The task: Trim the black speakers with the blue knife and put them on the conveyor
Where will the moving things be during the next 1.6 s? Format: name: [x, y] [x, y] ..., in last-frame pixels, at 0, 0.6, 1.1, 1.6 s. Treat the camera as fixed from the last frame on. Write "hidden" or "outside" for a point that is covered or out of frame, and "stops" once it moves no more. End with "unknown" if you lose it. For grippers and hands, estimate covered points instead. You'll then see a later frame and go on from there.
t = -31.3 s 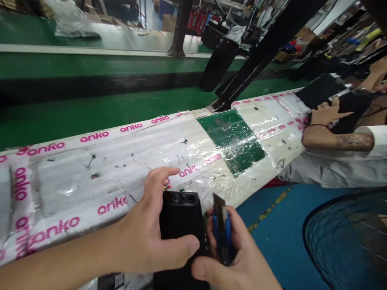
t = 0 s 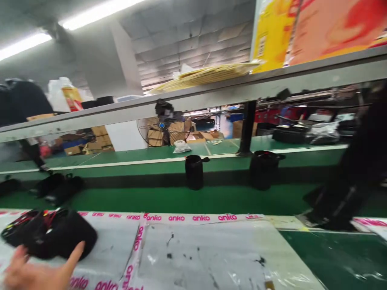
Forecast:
black speaker: [194, 172] [191, 171] outside outside

